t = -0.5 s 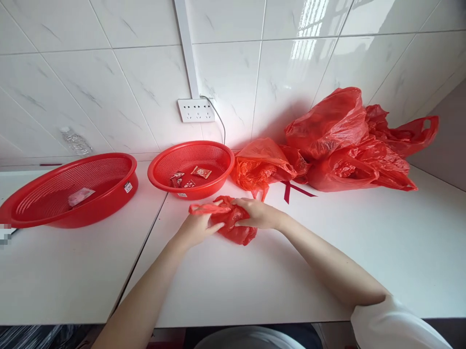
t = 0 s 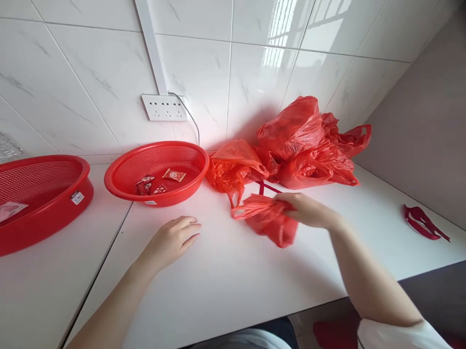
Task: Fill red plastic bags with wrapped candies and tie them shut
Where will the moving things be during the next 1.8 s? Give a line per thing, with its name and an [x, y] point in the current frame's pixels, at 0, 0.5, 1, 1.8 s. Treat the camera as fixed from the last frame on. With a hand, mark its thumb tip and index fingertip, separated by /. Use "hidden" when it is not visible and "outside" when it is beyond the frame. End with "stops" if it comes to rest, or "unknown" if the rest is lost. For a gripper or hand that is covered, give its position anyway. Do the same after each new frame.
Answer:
red plastic bag: [271, 219] [394, 206] stops
red plastic bag: [234, 167] [234, 167] [234, 167] [248, 193]
left hand: [197, 234]/[205, 227] [201, 240]/[207, 238] [203, 237]/[209, 228] [240, 199]/[238, 176]
right hand: [287, 211]/[275, 211] [343, 180]/[344, 173] [225, 179]/[224, 181] [239, 153]/[227, 162]

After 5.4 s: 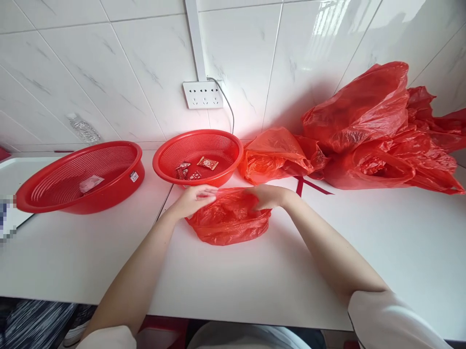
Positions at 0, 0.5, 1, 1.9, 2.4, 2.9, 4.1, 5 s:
red plastic bag: [229, 217] [216, 221] [217, 227] stops
small round red colander: [198, 158] [198, 158] [205, 162] [224, 134] [222, 143] [224, 145] [242, 145] [215, 140]
gold-edged candy packet: [208, 163] [208, 163] [208, 163] [223, 170] [231, 174] [242, 165] hidden hidden
red and gold candy bar: hidden hidden hidden [210, 179] [210, 179] [210, 179] [224, 185] [239, 165]
left hand: [216, 197]/[219, 192] [185, 181]/[192, 193] [189, 192]/[198, 197] [208, 199]/[210, 192] [207, 198]/[209, 194] [207, 198]/[209, 193] [219, 206]/[223, 200] [203, 195]/[207, 191]
right hand: [252, 208]/[245, 198] [240, 200]/[235, 199] [235, 187]/[241, 192] [230, 191]/[232, 182] [235, 177]/[233, 175] [239, 168]/[240, 171] [234, 193]/[232, 190] [237, 171]/[238, 176]

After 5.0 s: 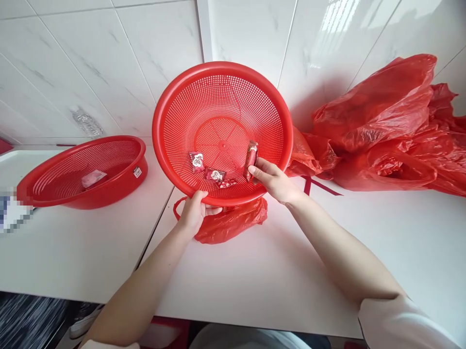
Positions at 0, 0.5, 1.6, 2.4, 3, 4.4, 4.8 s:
small round red colander: [223, 135] [210, 131] [240, 133] [203, 141] [206, 140] [218, 140] [218, 140]
red and gold candy bar: [250, 161] [243, 167] hidden [224, 206] [224, 206] hidden hidden
red candy packet with white dots: [227, 183] [227, 183] [233, 189] [237, 185] [231, 208] stops
dark red candy with white print: [197, 160] [197, 160] [197, 160] [197, 160] [197, 160] [225, 178] [230, 180]
left hand: [210, 192]/[214, 188] [205, 189]/[204, 189] [222, 198]/[223, 191] [194, 184]/[195, 183] [196, 185]/[196, 184] [198, 188]/[199, 185] [199, 188]/[201, 186]
right hand: [248, 167]/[248, 172] [247, 172]/[236, 171] [234, 201]/[229, 184] [239, 178]/[233, 183] [235, 184]/[232, 184] [225, 186]/[222, 171] [237, 187]/[224, 173]

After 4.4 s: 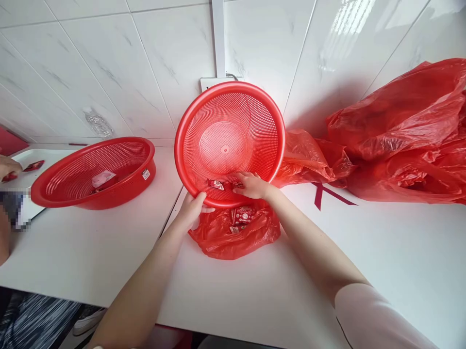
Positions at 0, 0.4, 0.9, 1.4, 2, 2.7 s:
dark red candy with white print: [235, 183] [240, 186] [240, 189] [237, 221] stops
dark red candy with white print: [216, 184] [216, 184] [216, 184] [216, 184] [228, 189] [243, 205]
right hand: [234, 190]/[231, 175] [246, 193]/[233, 177] [250, 197]/[229, 181] [235, 193]/[229, 183] [228, 186]/[218, 178] [248, 204]/[243, 204]

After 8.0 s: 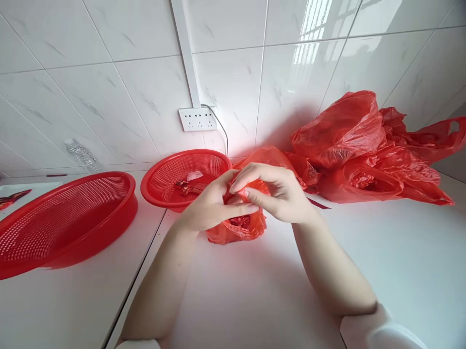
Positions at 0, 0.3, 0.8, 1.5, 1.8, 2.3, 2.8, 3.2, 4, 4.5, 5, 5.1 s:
red plastic bag: [237, 221] [234, 222] [220, 221] [233, 224] [239, 211] [249, 201] [255, 224] [314, 243] outside stops
red plastic bag: [267, 157] [267, 157] [267, 157] [267, 157] [267, 157] [267, 157] [267, 157] [267, 157] [267, 157] [261, 174] [280, 154] [321, 94]
left hand: [255, 205]/[254, 188] [237, 176]/[243, 197] [216, 164]/[228, 168] [228, 179]/[242, 167] [218, 173]/[220, 193] [192, 191]/[190, 206] [210, 196]/[200, 207] [210, 197]/[204, 203] [217, 200]/[213, 206] [215, 200]/[213, 206] [226, 206]/[225, 209] [227, 207]/[225, 209]
right hand: [243, 192]/[235, 193] [247, 179]/[232, 176] [250, 201]/[245, 204] [242, 177]/[231, 170] [265, 174]/[261, 169] [300, 171]/[295, 171] [260, 205]/[256, 192] [302, 220]/[297, 217] [281, 201]/[274, 202] [269, 176]/[268, 177] [297, 154]/[293, 140] [309, 151]/[336, 123]

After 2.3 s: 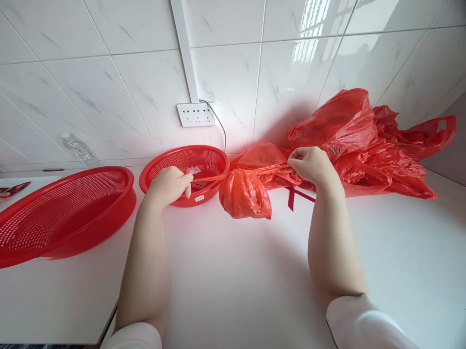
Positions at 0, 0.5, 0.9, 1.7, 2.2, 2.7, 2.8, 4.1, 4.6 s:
red plastic bag: [244, 193] [249, 215] [302, 230] [460, 205] stops
red plastic bag: [262, 161] [262, 161] [262, 161] [262, 161] [257, 167] [274, 146] [311, 89] [226, 200] [228, 190]
left hand: [189, 183]/[187, 197] [206, 188]/[197, 199] [207, 189]/[201, 195] [213, 191]/[210, 197] [211, 192]/[209, 198] [222, 197]/[221, 201] [222, 198]/[221, 201] [213, 175]/[219, 166] [203, 165]/[210, 159]
right hand: [293, 165]/[288, 165] [254, 196]/[251, 185] [294, 211]/[289, 209] [275, 195]/[269, 196] [265, 171]/[263, 172] [290, 149]/[287, 135] [301, 145]/[326, 118] [249, 178]/[248, 183] [250, 196]/[242, 183]

